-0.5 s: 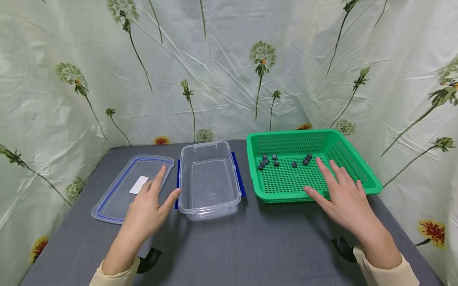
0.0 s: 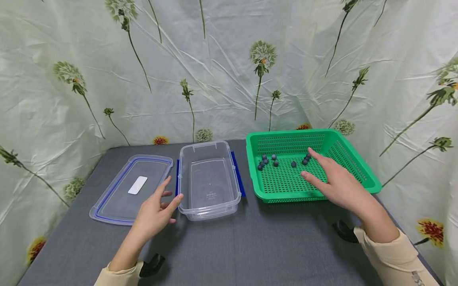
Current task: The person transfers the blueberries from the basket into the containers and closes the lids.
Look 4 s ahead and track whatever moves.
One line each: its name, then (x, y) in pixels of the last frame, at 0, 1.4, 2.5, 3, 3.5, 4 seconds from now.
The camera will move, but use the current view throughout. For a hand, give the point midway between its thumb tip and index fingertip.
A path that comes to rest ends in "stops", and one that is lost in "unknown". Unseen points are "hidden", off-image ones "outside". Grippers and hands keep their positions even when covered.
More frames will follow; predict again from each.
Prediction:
right hand: (304, 161) (270, 144) (257, 165) (258, 168) stops

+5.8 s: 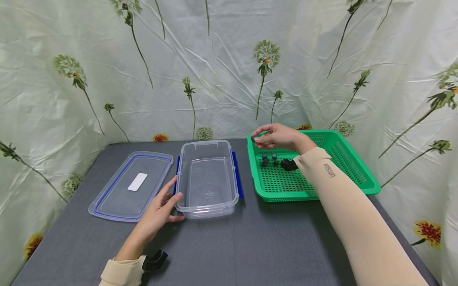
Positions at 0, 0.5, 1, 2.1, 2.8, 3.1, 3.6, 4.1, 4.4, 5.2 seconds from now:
blueberry: (253, 139) (234, 138) (220, 142) (199, 155) (194, 164) stops
right hand: (253, 140) (233, 139) (219, 143) (198, 152) (195, 153) (193, 150) (198, 142) (207, 136) (213, 134) (238, 133)

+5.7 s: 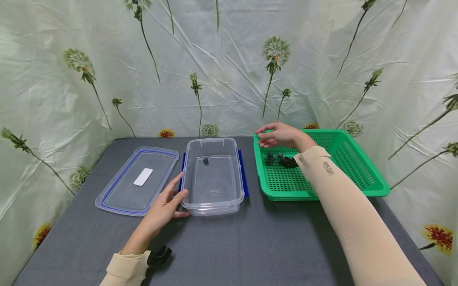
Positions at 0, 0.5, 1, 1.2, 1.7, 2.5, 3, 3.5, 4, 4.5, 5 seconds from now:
blueberry: (269, 163) (269, 163) (269, 163) (269, 163) (269, 163) (268, 163) (268, 160) (265, 150) (256, 136) (239, 135) (226, 140)
right hand: (256, 135) (262, 142) (267, 155) (268, 158) (267, 162) (267, 165) (267, 161) (264, 151) (255, 136) (238, 136) (224, 142)

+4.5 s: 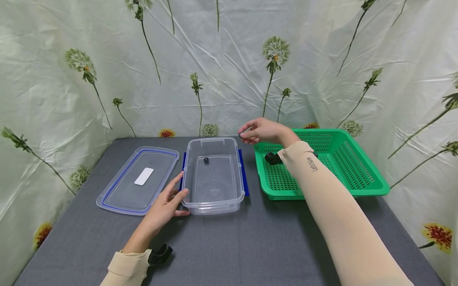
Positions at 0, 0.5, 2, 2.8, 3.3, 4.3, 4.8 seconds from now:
blueberry: (240, 134) (226, 140) (215, 154) stops
right hand: (238, 135) (224, 141) (219, 144) (229, 136) (242, 132) (262, 135) (267, 143)

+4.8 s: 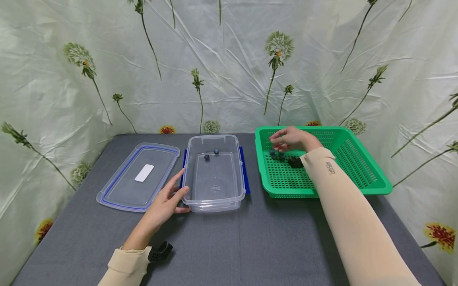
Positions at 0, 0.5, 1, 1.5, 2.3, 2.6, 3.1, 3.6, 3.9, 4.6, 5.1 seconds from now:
blueberry: (274, 156) (274, 156) (274, 156) (274, 156) (274, 156) (274, 158) (270, 159) (269, 155) (268, 149) (264, 138) (256, 131)
right hand: (269, 141) (271, 146) (274, 151) (273, 153) (271, 157) (274, 158) (269, 160) (268, 156) (267, 150) (263, 139) (256, 132)

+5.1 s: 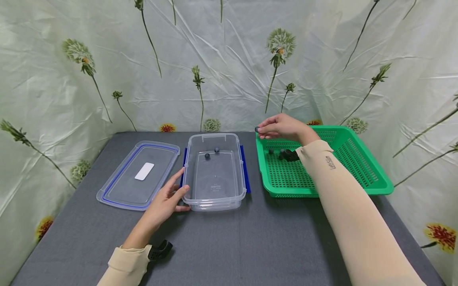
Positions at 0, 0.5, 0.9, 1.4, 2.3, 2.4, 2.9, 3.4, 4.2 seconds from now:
blueberry: (257, 130) (243, 129) (238, 132) (230, 137) (228, 150) stops
right hand: (257, 131) (243, 131) (236, 134) (229, 139) (230, 136) (232, 135) (237, 134) (244, 132) (260, 132)

